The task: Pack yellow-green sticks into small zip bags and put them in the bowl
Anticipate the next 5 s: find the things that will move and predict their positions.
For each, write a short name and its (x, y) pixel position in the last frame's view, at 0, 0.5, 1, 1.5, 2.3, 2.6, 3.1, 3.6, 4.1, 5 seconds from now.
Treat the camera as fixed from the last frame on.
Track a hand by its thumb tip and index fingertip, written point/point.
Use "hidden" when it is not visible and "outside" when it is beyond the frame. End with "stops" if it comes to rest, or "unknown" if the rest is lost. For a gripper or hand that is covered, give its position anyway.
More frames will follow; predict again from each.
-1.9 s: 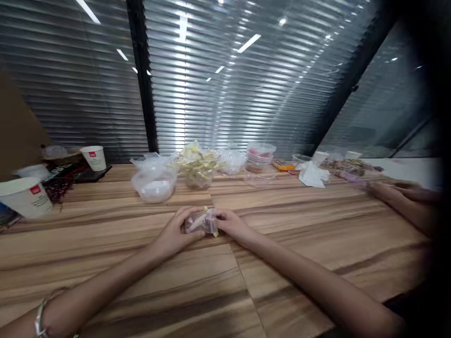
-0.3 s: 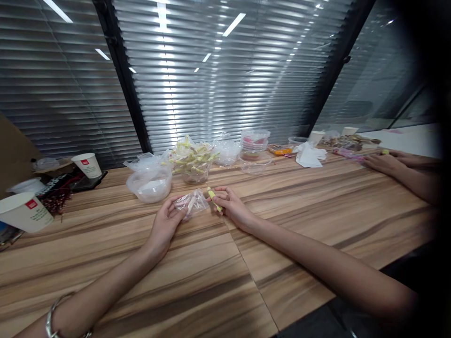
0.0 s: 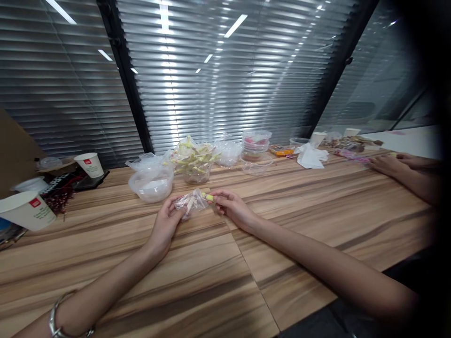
yellow-green stick: (213, 199) (209, 203) (206, 204) (207, 205) (205, 206) (204, 207) (203, 210) (202, 204) (201, 205) (199, 208)
left hand: (187, 205)/(185, 196) (191, 207)/(188, 199) (190, 206)/(187, 198) (192, 209)/(188, 199) (195, 211)/(191, 202) (196, 212)/(191, 203) (196, 214)/(192, 204) (193, 210)/(191, 200) stops
right hand: (215, 198)/(210, 195) (213, 203)/(211, 197) (217, 204)/(216, 200) (217, 207)/(216, 200) (214, 203)/(215, 204) (211, 203)/(215, 205) (211, 206)/(216, 207) (214, 205)/(215, 205) (214, 208)/(215, 208) (211, 208)/(214, 206)

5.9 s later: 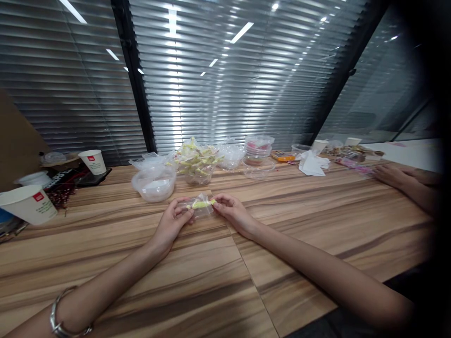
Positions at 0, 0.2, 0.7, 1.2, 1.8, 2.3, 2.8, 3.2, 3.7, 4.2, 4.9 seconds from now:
yellow-green stick: (202, 204) (209, 201) (222, 207) (216, 204) (209, 205) (206, 207) (207, 206) (210, 212) (208, 207) (203, 209) (207, 209)
left hand: (195, 209)/(191, 200) (196, 210)/(192, 201) (193, 207)/(189, 199) (192, 207)/(190, 199) (195, 210)/(191, 199) (197, 213)/(195, 201) (199, 213)/(199, 199) (202, 217)/(200, 201) (198, 213)/(196, 198) (200, 216)/(199, 200) (201, 216)/(200, 202)
right hand: (216, 205)/(213, 201) (221, 199)/(219, 197) (220, 199)/(220, 198) (216, 206)/(210, 199) (215, 206)/(212, 203) (214, 208)/(212, 204) (215, 205)/(216, 208) (217, 201)/(223, 213) (217, 205)/(219, 206) (214, 207)/(216, 208) (215, 204)/(222, 213)

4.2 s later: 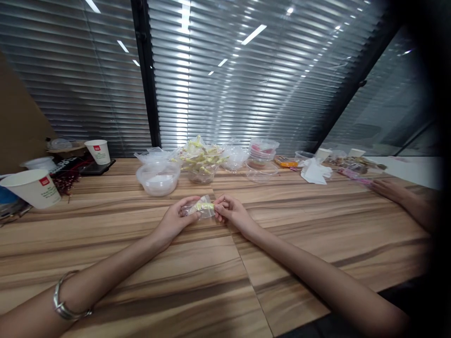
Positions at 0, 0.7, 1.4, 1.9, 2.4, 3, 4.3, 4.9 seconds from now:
left hand: (202, 213)/(201, 198) (203, 213)/(203, 200) (199, 209)/(200, 200) (200, 211)/(197, 200) (204, 216)/(205, 207) (202, 212)/(202, 204) (198, 208)/(195, 194) (201, 213)/(202, 203)

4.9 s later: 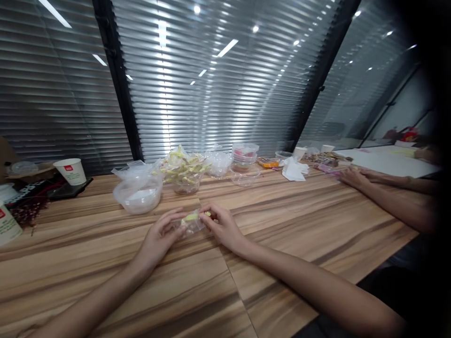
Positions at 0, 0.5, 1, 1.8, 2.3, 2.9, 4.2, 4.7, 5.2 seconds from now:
small clear zip bag: (189, 223) (191, 224) (191, 227) (185, 225) (190, 222) (190, 224) (205, 253) (203, 254) (201, 250)
yellow-green stick: (193, 218) (195, 224) (191, 226) (185, 221) (188, 216) (189, 220) (203, 256) stops
left hand: (186, 226)/(188, 215) (185, 227)/(183, 229) (188, 230)/(188, 231) (185, 222)/(184, 213) (185, 222)/(184, 213) (185, 222)/(184, 214) (197, 242)/(198, 245) (195, 247)/(192, 246) (194, 246)/(192, 242)
right hand: (203, 214)/(200, 216) (201, 226)/(201, 225) (198, 227)/(197, 230) (198, 220)/(197, 222) (203, 215)/(202, 211) (201, 216)/(197, 215) (203, 234)/(202, 233) (200, 233)/(199, 233) (200, 229)/(199, 230)

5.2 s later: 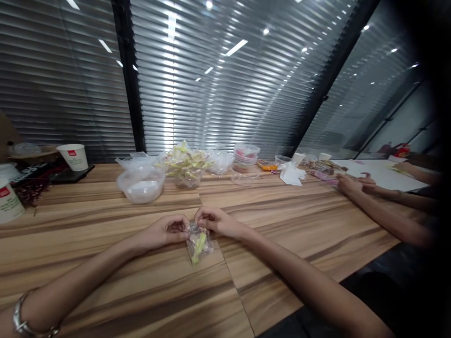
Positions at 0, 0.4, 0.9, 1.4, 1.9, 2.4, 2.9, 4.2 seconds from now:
small clear zip bag: (199, 243) (199, 245) (195, 240) (196, 245) (192, 233) (193, 232) (190, 243) (191, 243)
yellow-green stick: (199, 248) (199, 248) (193, 245) (194, 248) (192, 237) (193, 235) (188, 247) (189, 246)
left hand: (193, 238)/(190, 235) (190, 246)/(187, 240) (191, 237)/(189, 230) (190, 236)/(186, 234) (188, 222)/(186, 210) (188, 221)/(186, 225) (190, 227)/(186, 231) (187, 225)/(178, 231)
right hand: (199, 223)/(198, 224) (197, 225)/(195, 228) (201, 232)/(195, 222) (199, 234)/(196, 226) (197, 220)/(196, 205) (197, 216)/(200, 210) (193, 227)/(194, 222) (192, 224)/(197, 229)

